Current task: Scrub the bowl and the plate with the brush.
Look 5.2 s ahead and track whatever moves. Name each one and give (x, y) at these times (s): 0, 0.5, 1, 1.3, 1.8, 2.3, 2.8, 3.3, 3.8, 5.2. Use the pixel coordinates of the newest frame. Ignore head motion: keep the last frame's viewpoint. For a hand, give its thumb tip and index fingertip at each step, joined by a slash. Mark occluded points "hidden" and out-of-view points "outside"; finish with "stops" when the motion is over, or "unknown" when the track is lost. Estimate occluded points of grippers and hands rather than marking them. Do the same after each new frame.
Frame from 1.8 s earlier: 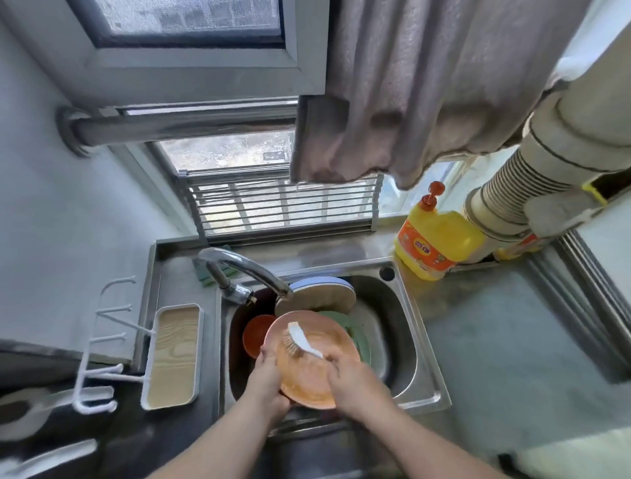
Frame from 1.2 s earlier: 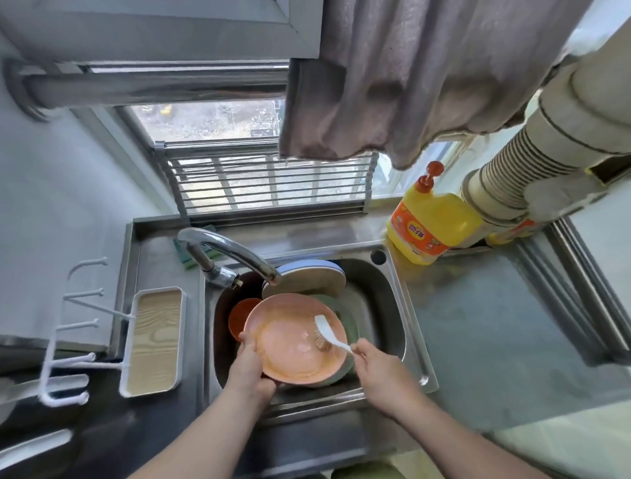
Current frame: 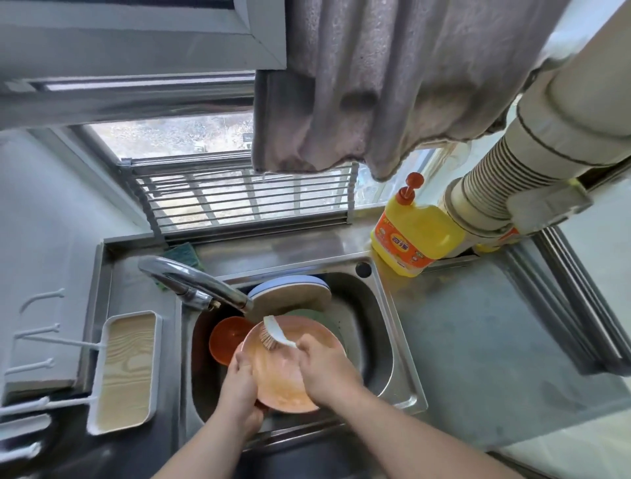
white dish brush: (279, 336) (280, 340) (303, 371) (308, 365) (254, 381) (255, 380) (274, 352) (307, 342) (317, 371) (362, 372)
pink plate: (292, 362) (284, 360) (268, 357) (265, 356) (271, 354) (271, 368) (280, 377) (281, 368) (265, 364) hidden
left hand: (242, 349)/(252, 340) (235, 356)/(250, 355) (222, 354)/(234, 350) (218, 353)/(234, 348) (215, 340)/(242, 350) (228, 355)/(236, 345) (231, 365)/(240, 350) (237, 351)/(242, 333) (212, 341)/(228, 327) unknown
right hand: (301, 349)/(299, 354) (301, 360)/(299, 359) (329, 386)/(329, 389) (331, 382)/(332, 384) (288, 405)/(282, 401) (290, 399)/(284, 401) (301, 374)/(295, 370) (330, 360)/(325, 366) (351, 384)/(350, 380) (441, 431)/(420, 424)

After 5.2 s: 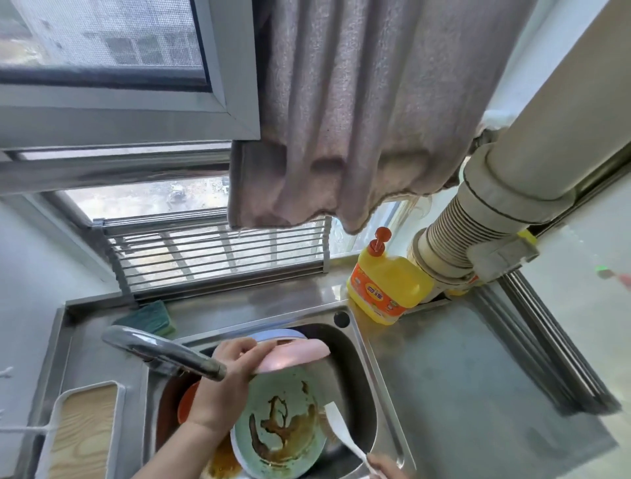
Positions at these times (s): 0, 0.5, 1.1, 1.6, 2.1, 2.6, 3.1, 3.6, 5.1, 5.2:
white dish brush: (344, 435) (324, 398) (333, 407) (339, 413) (342, 423) (349, 420) (361, 429) (274, 411) (303, 452) outside
green plate: (280, 423) (280, 423) (280, 423) (280, 423) (297, 376) (305, 392) outside outside outside outside
right hand: outside (339, 412)/(316, 418) unknown

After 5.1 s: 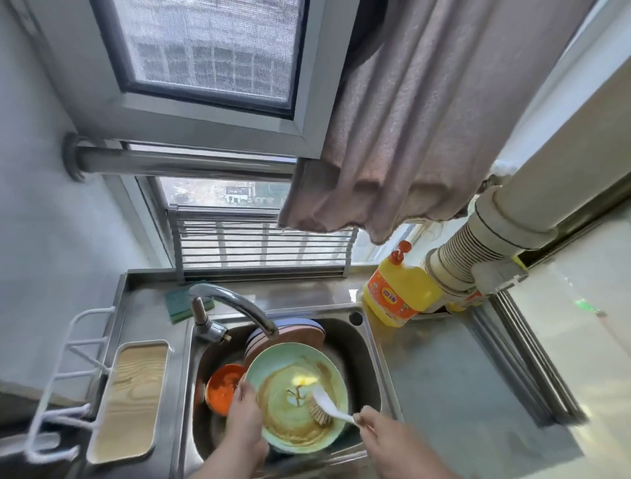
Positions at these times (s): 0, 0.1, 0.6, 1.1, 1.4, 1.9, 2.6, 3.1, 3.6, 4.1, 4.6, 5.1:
white dish brush: (330, 409) (289, 425) (267, 419) (314, 382) (306, 431) (283, 394) (330, 401) (324, 427) (322, 402) (263, 419) (268, 398) (322, 406)
green plate: (296, 397) (299, 398) (292, 394) (311, 400) (308, 404) (308, 399) (284, 405) (279, 416) (274, 401) (282, 394) (293, 384) (275, 380)
left hand: (243, 382)/(254, 377) (245, 387)/(257, 383) (234, 380)/(246, 379) (249, 400)/(259, 390) (248, 402)/(259, 394) (248, 390)/(257, 384) (237, 393)/(241, 380) (233, 396)/(235, 384) (224, 393)/(228, 380) (215, 379)/(256, 381) (226, 366)/(273, 371) (220, 371)/(236, 366)
right hand: (357, 422)/(356, 424) (324, 441)/(317, 436) (303, 438)/(299, 429) (348, 397)/(339, 394) (344, 438)/(333, 433) (314, 412)/(306, 410) (354, 407)/(356, 412) (355, 431)/(354, 440) (356, 416)/(350, 424) (298, 428)/(293, 433) (302, 413)/(297, 415) (361, 419)/(354, 413)

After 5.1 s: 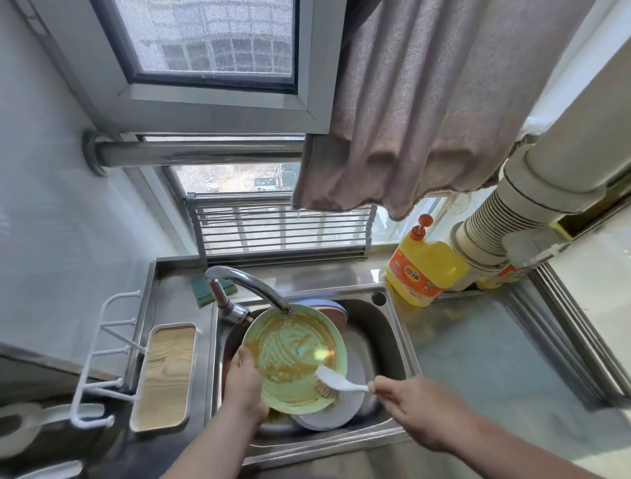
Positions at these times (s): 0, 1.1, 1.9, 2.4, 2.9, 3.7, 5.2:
white dish brush: (340, 383) (329, 396) (300, 348) (310, 339) (338, 351) (291, 367) (288, 369)
green plate: (295, 359) (283, 376) (303, 392) (308, 390) (300, 377) (311, 368) (309, 370)
left hand: (242, 350)/(258, 346) (236, 353)/(240, 350) (262, 352)/(274, 344) (273, 343)/(285, 335) (262, 338)/(274, 330) (264, 345)/(270, 336) (252, 362)/(262, 356)
right hand: (379, 396)/(373, 390) (356, 420)/(349, 407) (366, 366)/(332, 365) (370, 340)/(331, 343) (388, 368)/(347, 353) (320, 389)/(313, 389) (327, 394)/(331, 403)

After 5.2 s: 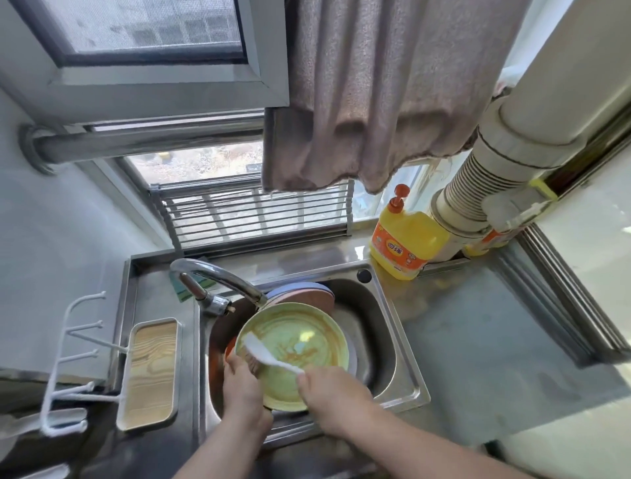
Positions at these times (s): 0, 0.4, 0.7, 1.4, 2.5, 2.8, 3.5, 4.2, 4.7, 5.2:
white dish brush: (268, 357) (330, 384) (354, 331) (333, 319) (317, 331) (342, 333) (344, 337) (340, 354) (289, 377) (288, 371)
green plate: (293, 355) (287, 356) (313, 317) (298, 314) (308, 310) (316, 313) (334, 304) (328, 342) stops
white plate: (352, 359) (352, 359) (352, 359) (352, 359) (303, 352) (307, 348) (325, 337) (285, 350) (264, 348) (286, 344)
left hand: (233, 352)/(244, 345) (263, 366)/(255, 328) (281, 330)/(297, 302) (265, 328)/(246, 325) (281, 338)/(281, 343) (285, 345)/(286, 345) (318, 320)/(309, 330) (271, 360)/(281, 360) (263, 352)/(264, 347) (256, 348)/(272, 351)
right hand: (309, 378)/(315, 385) (360, 391)/(376, 415) (378, 346)/(379, 374) (355, 327)/(350, 348) (335, 337)/(340, 359) (328, 317)/(333, 341) (357, 341)/(355, 359) (370, 367)/(372, 380) (323, 378)/(324, 381) (313, 380)/(318, 385)

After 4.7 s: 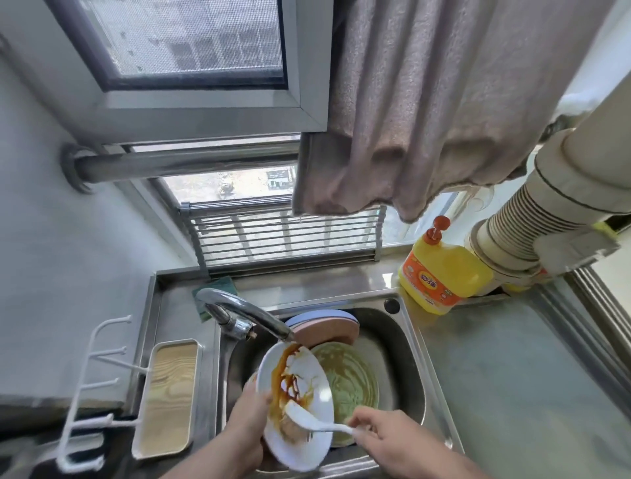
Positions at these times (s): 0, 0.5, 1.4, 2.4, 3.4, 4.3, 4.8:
white dish brush: (314, 423) (310, 413) (359, 402) (317, 409) (356, 422) (354, 414) (357, 382)
white plate: (295, 405) (314, 400) (318, 385) (327, 388) (317, 407) (297, 395) (318, 402)
left hand: (286, 389)/(286, 382) (277, 381)/(293, 385) (275, 367)/(299, 373) (280, 382)/(297, 377) (302, 441)/(296, 392) (282, 432)/(275, 378) (277, 382)/(288, 376)
right hand: (351, 427)/(351, 430) (338, 425)/(343, 431) (381, 413)/(392, 427) (353, 436)/(365, 454) (391, 448)/(401, 470) (392, 444)/(393, 455) (393, 404)/(395, 423)

